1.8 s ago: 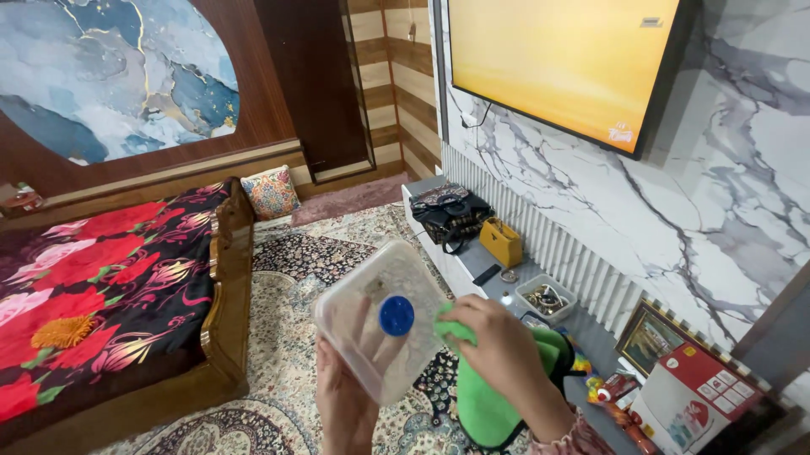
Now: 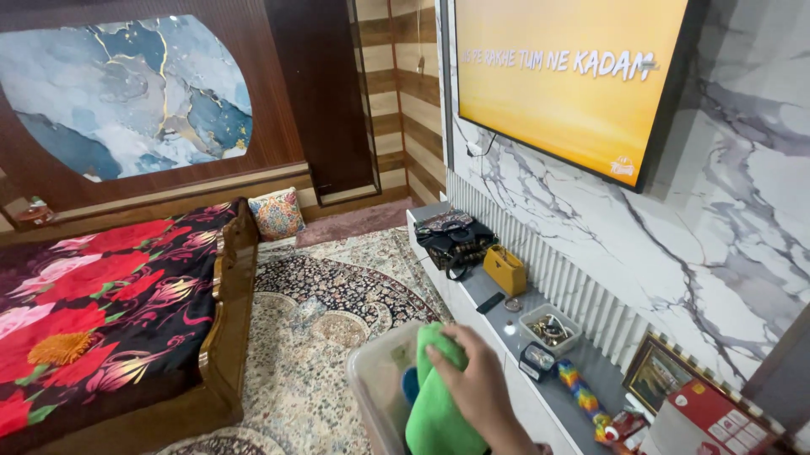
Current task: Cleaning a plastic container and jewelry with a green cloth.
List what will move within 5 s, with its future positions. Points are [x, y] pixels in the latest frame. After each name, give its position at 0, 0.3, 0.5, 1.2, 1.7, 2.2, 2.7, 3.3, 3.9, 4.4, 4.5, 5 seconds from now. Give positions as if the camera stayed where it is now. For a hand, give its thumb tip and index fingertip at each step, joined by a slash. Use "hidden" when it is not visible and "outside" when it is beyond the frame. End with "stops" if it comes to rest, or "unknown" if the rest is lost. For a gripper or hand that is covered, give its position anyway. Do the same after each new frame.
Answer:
clear plastic lid with blue vent: hidden hidden hidden [420, 369] [415, 358] [386, 320] [333, 260] [318, 302] [281, 305] [302, 314] [326, 301] [305, 309]
green cloth with black trim: [438, 404] [418, 407] [445, 398] [456, 386] [455, 393] [448, 393] [405, 292] [385, 370] [385, 363] [401, 382] [389, 370] [413, 390]
right hand: [430, 354]/[440, 339] [388, 429]/[378, 397] [411, 392]/[405, 365] [428, 374]/[424, 345] [417, 401]/[403, 371] [410, 374]/[403, 335] [364, 261]/[361, 231] [343, 363]/[316, 316] [337, 346]/[303, 335] [360, 342]/[331, 325] [356, 336]/[326, 329] [373, 351]/[350, 318]

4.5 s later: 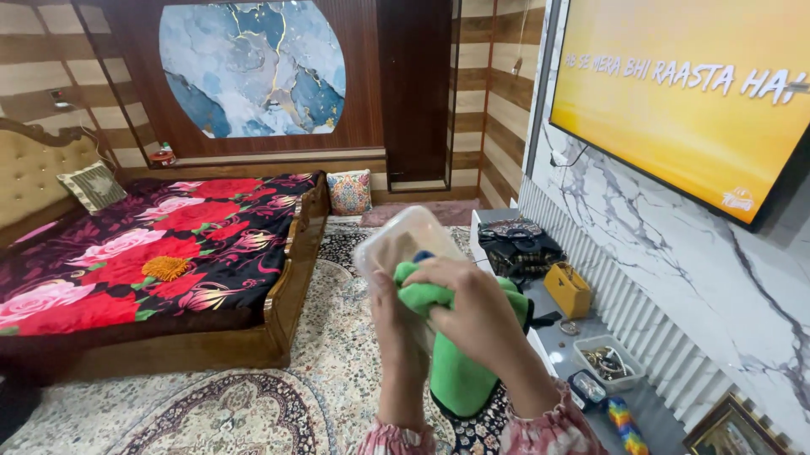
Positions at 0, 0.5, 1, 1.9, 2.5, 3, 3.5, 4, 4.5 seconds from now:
clear plastic lid with blue vent: [411, 265] [395, 267] [420, 276] [413, 276] [451, 278] [427, 269] [412, 274] [389, 282] [419, 296]
green cloth with black trim: [458, 339] [479, 362] [454, 349] [517, 318] [489, 312] [460, 329] [448, 359] [473, 367] [472, 372]
left hand: [374, 276]/[389, 249] [358, 280]/[365, 243] [381, 280]/[396, 252] [354, 292]/[363, 254] [406, 288]/[428, 257] [374, 292]/[395, 256] [355, 296]/[370, 261] [343, 293]/[356, 258] [379, 283]/[400, 266]
right hand: [433, 302]/[409, 289] [447, 318]/[430, 285] [426, 312]/[409, 287] [486, 285]/[475, 268] [470, 272]/[462, 247] [441, 285]/[429, 258] [409, 330]/[399, 305] [438, 323]/[430, 302] [432, 335]/[418, 314]

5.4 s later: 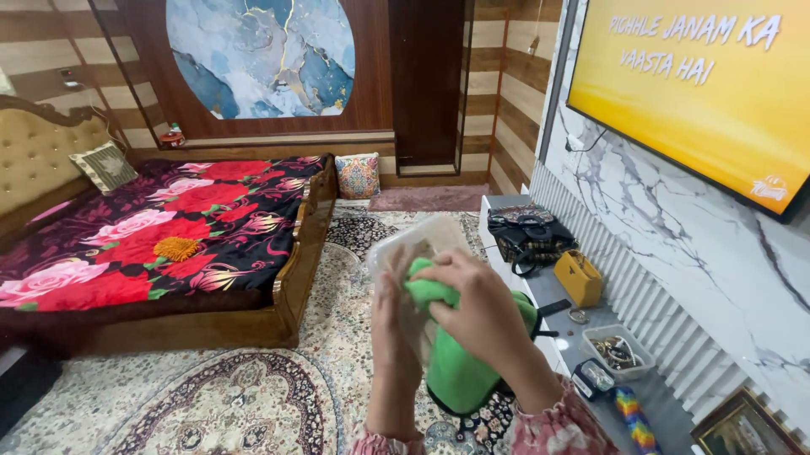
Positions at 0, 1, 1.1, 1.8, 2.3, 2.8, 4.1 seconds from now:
clear plastic lid with blue vent: [423, 276] [389, 278] [395, 272] [401, 286] [401, 282] [406, 290] [449, 302]
green cloth with black trim: [468, 339] [411, 290] [408, 331] [425, 323] [422, 324] [434, 333] [483, 347]
left hand: [377, 275]/[396, 250] [374, 283]/[399, 268] [351, 283]/[376, 262] [383, 281]/[390, 263] [380, 299]/[372, 275] [355, 292]/[381, 271] [402, 290]/[416, 270]
right hand: [432, 300]/[419, 279] [381, 278]/[405, 231] [369, 322]/[375, 261] [414, 322]/[406, 251] [469, 299]/[467, 294] [476, 295]/[479, 303] [475, 305]/[486, 271]

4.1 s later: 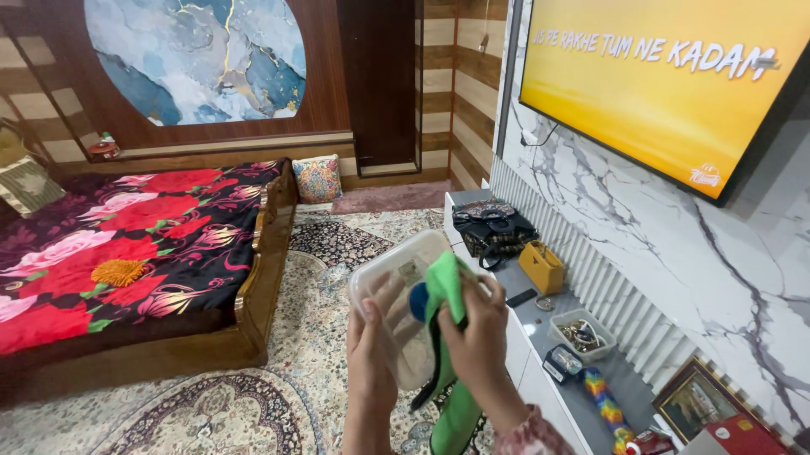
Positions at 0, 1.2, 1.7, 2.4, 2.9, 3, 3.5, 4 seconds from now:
clear plastic lid with blue vent: [415, 306] [373, 288] [398, 281] [337, 284] [369, 281] [376, 280] [317, 293] [365, 309]
green cloth with black trim: [452, 348] [405, 354] [418, 337] [390, 392] [392, 355] [400, 320] [421, 354] [424, 314]
left hand: [365, 298]/[379, 275] [313, 300]/[325, 268] [336, 299]/[357, 271] [271, 319]/[280, 281] [303, 308]/[317, 274] [312, 305]/[328, 274] [251, 327]/[259, 286] [304, 307]/[338, 278]
right hand: [441, 307]/[449, 271] [384, 338]/[379, 296] [365, 310]/[356, 270] [358, 348]/[340, 329] [345, 315]/[330, 295] [346, 292]/[332, 274] [392, 314]/[381, 281] [375, 256]/[375, 224]

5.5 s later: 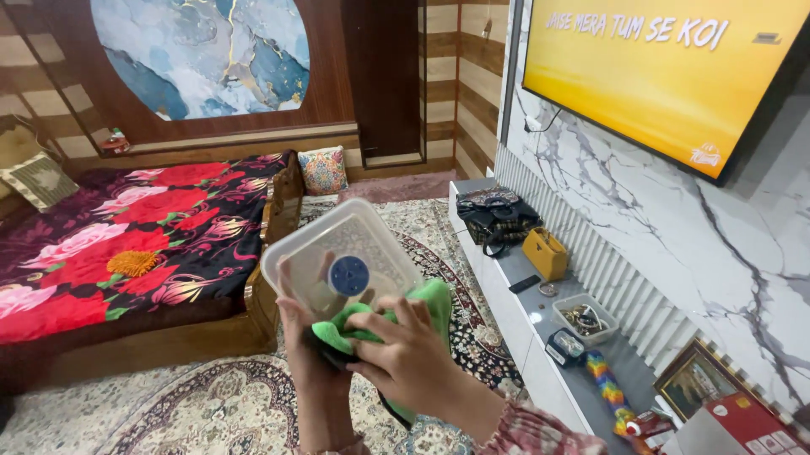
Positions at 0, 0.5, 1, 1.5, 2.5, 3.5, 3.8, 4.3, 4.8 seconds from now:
clear plastic lid with blue vent: [342, 274] [377, 261] [309, 271] [281, 279] [390, 287] [334, 271] [319, 286] [319, 281] [362, 267]
green cloth with black trim: [390, 339] [400, 320] [397, 338] [380, 351] [418, 370] [374, 355] [389, 387] [439, 342] [383, 373]
left hand: [280, 301]/[289, 258] [316, 299]/[333, 268] [262, 314]/[262, 274] [229, 331]/[232, 297] [347, 294]/[358, 269] [285, 310]/[304, 274] [251, 324]/[259, 281] [253, 315]/[257, 280] [317, 303]/[343, 277]
right hand: [349, 364]/[354, 348] [336, 277]/[347, 243] [364, 300]/[383, 293] [400, 319]/[394, 289] [384, 284]/[401, 265] [343, 309]/[307, 291] [355, 350]/[320, 348] [408, 297]/[385, 287] [367, 317]/[337, 307]

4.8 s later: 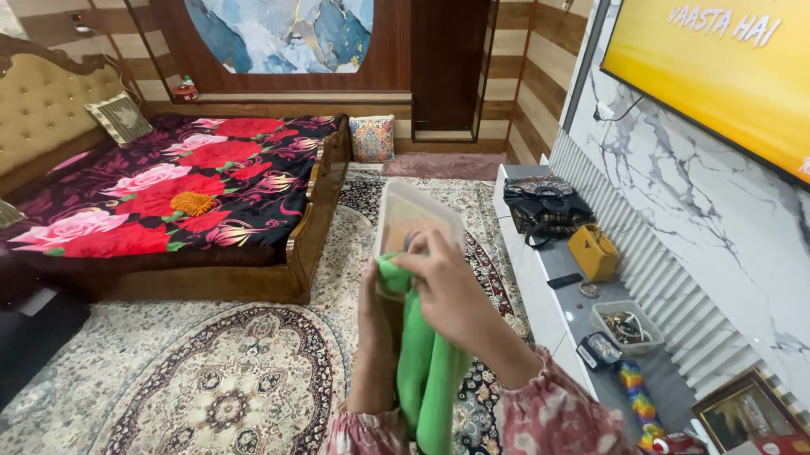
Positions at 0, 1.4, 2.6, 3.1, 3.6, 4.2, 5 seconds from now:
clear plastic lid with blue vent: [416, 240] [386, 241] [368, 252] [385, 251] [391, 256] [391, 249] [398, 261]
green cloth with black trim: [428, 348] [469, 358] [415, 326] [409, 348] [416, 359] [410, 316] [455, 303]
left hand: [369, 269]/[395, 247] [335, 280]/[342, 238] [295, 275]/[342, 246] [321, 273]/[356, 240] [334, 276]/[366, 243] [357, 272]/[380, 243] [357, 274]/[366, 238]
right hand: [418, 290]/[389, 276] [455, 293]/[443, 271] [395, 278]/[380, 261] [382, 297]/[368, 279] [397, 301]/[389, 272] [404, 297]/[395, 271] [434, 248]/[427, 224]

